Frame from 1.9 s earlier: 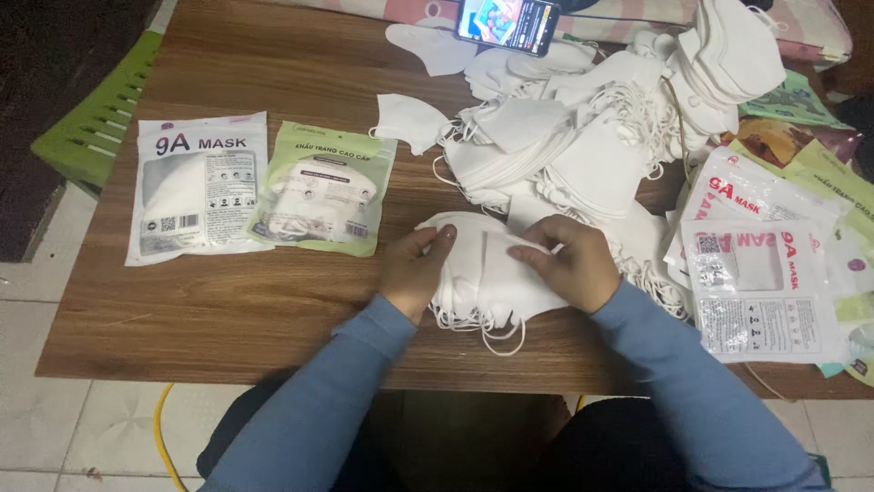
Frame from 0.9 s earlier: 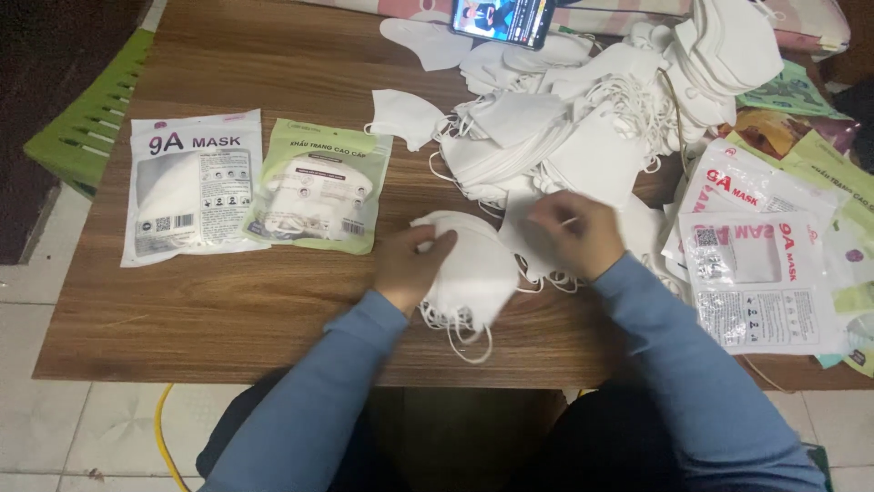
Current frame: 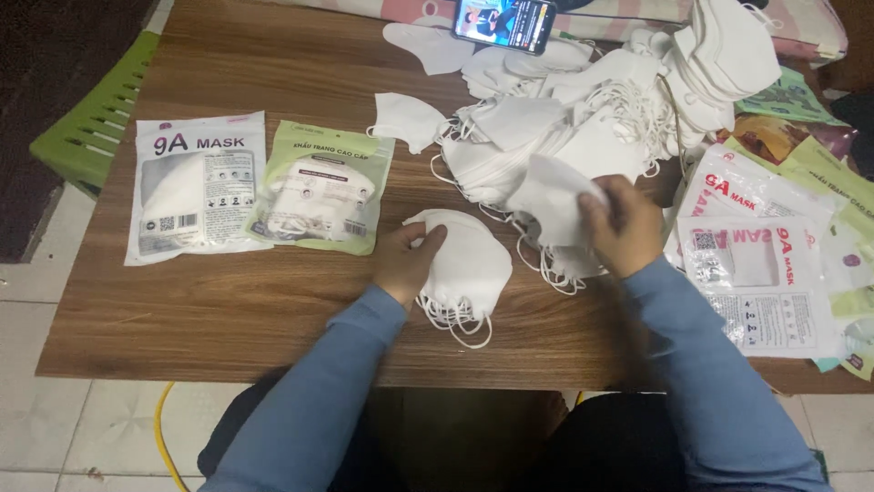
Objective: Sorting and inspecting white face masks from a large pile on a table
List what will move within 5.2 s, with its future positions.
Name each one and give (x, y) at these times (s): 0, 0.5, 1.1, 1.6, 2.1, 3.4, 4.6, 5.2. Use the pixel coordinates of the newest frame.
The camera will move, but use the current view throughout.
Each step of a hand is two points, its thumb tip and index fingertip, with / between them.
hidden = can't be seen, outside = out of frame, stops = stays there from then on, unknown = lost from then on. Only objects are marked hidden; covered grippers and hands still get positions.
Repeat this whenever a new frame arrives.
stack of white face masks: (463, 262) (465, 270) (456, 245) (439, 237) (446, 243) (467, 254) stops
white face mask: (554, 201) (507, 263) (462, 237) hidden hidden hidden hidden hidden
left hand: (449, 226)/(443, 230) (463, 229)/(466, 232) (434, 206)/(434, 213) (394, 202)/(400, 204) (417, 207)/(424, 211) (446, 220)/(449, 219) (456, 248)/(466, 231) (455, 247)/(462, 232)
right hand: (583, 199)/(591, 187) (521, 245)/(521, 242) (505, 232)/(510, 228) (467, 273)/(478, 241) (563, 240)/(579, 206) (504, 240)/(504, 236) (539, 244)/(550, 195) (545, 232)/(558, 208)

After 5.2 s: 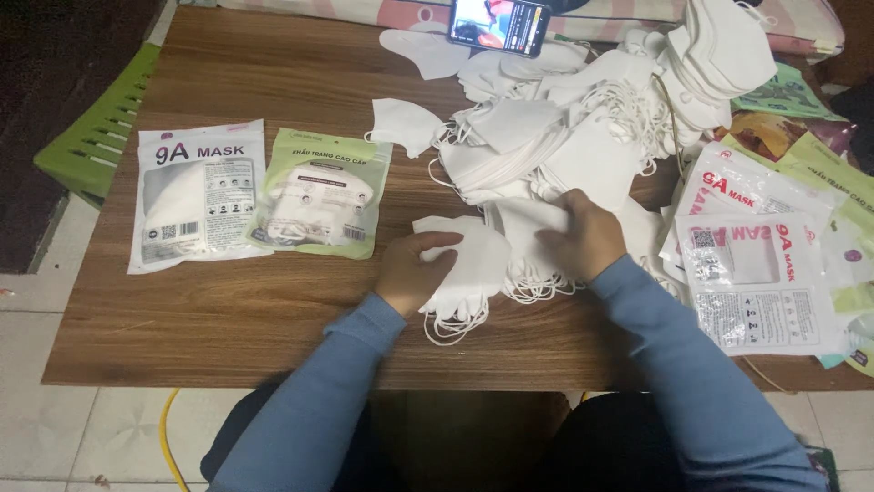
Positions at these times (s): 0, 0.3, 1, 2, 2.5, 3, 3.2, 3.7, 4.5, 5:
white face mask: (530, 232) (544, 224) (480, 261) (463, 259) hidden hidden hidden hidden hidden hidden
white face mask: hidden hidden (518, 216) (550, 218) (498, 267) (477, 262) (466, 257) (470, 259) (466, 259) hidden
white face mask: hidden hidden hidden hidden hidden hidden (522, 235) (522, 235) (538, 233) (504, 265)
left hand: (453, 251)/(460, 236) (454, 240)/(453, 233) (447, 226)/(452, 226) (444, 229)/(440, 232) (453, 230)/(447, 232) (450, 233)/(445, 237) (442, 230)/(446, 234) (452, 232)/(452, 236) (442, 231)/(438, 236) (449, 231)/(452, 235)
right hand: (544, 234)/(556, 210) (554, 222)/(567, 207) (531, 229)/(537, 219) (576, 208)/(581, 199) (506, 245)/(509, 243) (512, 245)/(514, 232) (534, 243)/(545, 213) (539, 250)/(545, 206) (550, 217)/(565, 200) (506, 257)/(506, 247)

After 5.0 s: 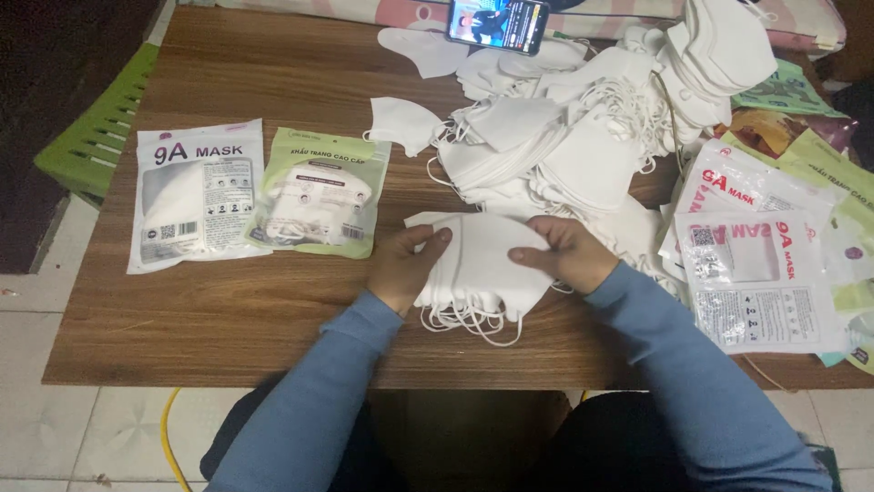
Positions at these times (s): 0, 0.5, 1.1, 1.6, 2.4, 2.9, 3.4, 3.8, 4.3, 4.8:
stack of white face masks: (457, 264) (468, 273) (453, 259) (451, 258) (451, 264) (462, 263) (458, 260) (452, 259) (462, 268) (444, 244)
white face mask: (503, 264) (486, 276) (462, 255) (460, 254) hidden hidden hidden hidden hidden hidden
white face mask: hidden hidden (515, 236) (520, 238) (499, 258) (476, 262) (467, 260) (460, 257) hidden hidden
white face mask: hidden hidden hidden hidden hidden (505, 218) (518, 236) (540, 208) (488, 269) (455, 239)
left hand: (448, 230)/(451, 234) (461, 239)/(461, 241) (443, 233)/(446, 235) (436, 230)/(440, 233) (450, 232)/(450, 234) (450, 232)/(449, 238) (440, 231)/(441, 240) (440, 230)/(439, 233) (455, 232)/(452, 234) (426, 218)/(427, 217)
right hand: (504, 256)/(505, 246) (483, 262)/(489, 255) (534, 251)/(540, 210) (548, 232)/(544, 218) (520, 235)/(521, 229) (514, 233)/(520, 224) (537, 240)/(540, 219) (572, 195)/(577, 186) (499, 244)/(502, 242) (511, 231)/(512, 226)

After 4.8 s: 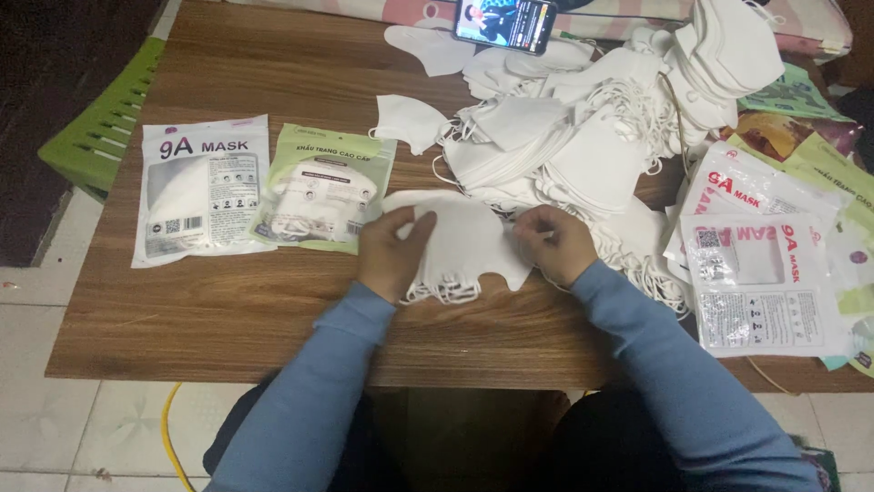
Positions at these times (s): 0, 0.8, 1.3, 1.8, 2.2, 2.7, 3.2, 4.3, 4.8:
stack of white face masks: (451, 242) (427, 220) (462, 263) (480, 268) (492, 277) (430, 210) (444, 224) (459, 257) (473, 258)
small bunch of white face masks: hidden hidden hidden hidden hidden (469, 277) (459, 294) hidden (550, 229)
white face mask: (462, 238) (436, 218) hidden hidden hidden hidden hidden hidden hidden
white face mask: (512, 260) (508, 244) (524, 255) (503, 269) (498, 273) hidden hidden hidden hidden
white face mask: hidden hidden hidden hidden hidden hidden hidden (509, 259) (483, 256)
left hand: (432, 216)/(434, 215) (403, 196)/(404, 193) (463, 230)/(452, 229) (471, 234)/(469, 235) (476, 244)/(464, 242) (375, 186)/(367, 174) (412, 212)/(412, 186) (469, 233)/(462, 221) (458, 227)/(448, 228)
right hand: (517, 230)/(518, 225) (520, 229)/(524, 213) (532, 230)/(534, 224) (506, 244)/(508, 238) (588, 200)/(595, 194) (485, 252)/(499, 229) (469, 274)/(478, 244) (528, 237)/(530, 224) (563, 243)/(576, 215)

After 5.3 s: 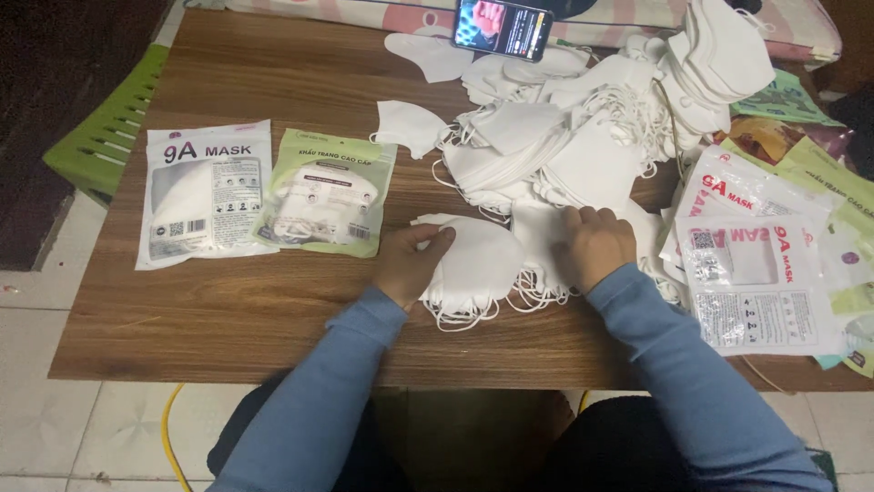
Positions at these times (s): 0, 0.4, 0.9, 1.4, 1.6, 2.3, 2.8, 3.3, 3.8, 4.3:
white face mask: (544, 239) (552, 219) (500, 273) (494, 278) (486, 273) (477, 264) (475, 264) hidden hidden hidden
white face mask: hidden hidden hidden hidden hidden (539, 241) (546, 246) (532, 259) (497, 280) (478, 262)
right hand: (568, 242)/(572, 226) (576, 211)/(584, 204) (511, 255)/(514, 254) (497, 260)/(500, 254) (508, 257)/(510, 246) (551, 251)/(564, 220) (560, 228)/(565, 215) (542, 236)/(548, 221) (504, 253)/(509, 247) (554, 248)/(563, 218)

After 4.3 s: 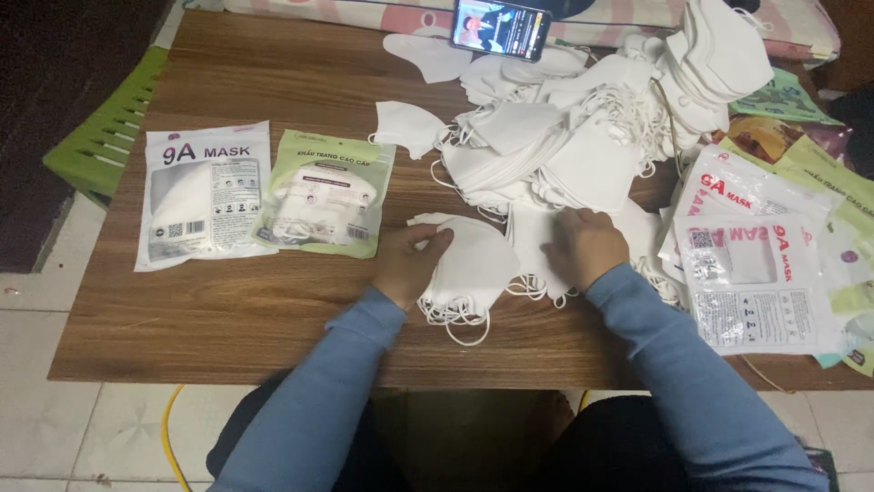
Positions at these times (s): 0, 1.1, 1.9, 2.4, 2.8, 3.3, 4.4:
stack of white face masks: (468, 265) (471, 271) (471, 271) (466, 271) (467, 277) (477, 285) (478, 280)
white face mask: (534, 243) (534, 243) (534, 243) (555, 225) (509, 277) (495, 287) (488, 280)
white face mask: hidden hidden hidden hidden hidden (518, 225) (526, 244)
left hand: (449, 231)/(449, 234) (452, 234)/(447, 235) (456, 235)/(444, 234) (452, 235)/(443, 235) (463, 241)/(462, 241) (469, 244)/(463, 244) (463, 240)/(460, 242)
right hand: (552, 249)/(561, 219) (556, 242)/(559, 227) (559, 246)/(560, 228) (573, 221)/(579, 205) (511, 256)/(514, 248) (488, 271)/(490, 262) (549, 251)/(550, 231)

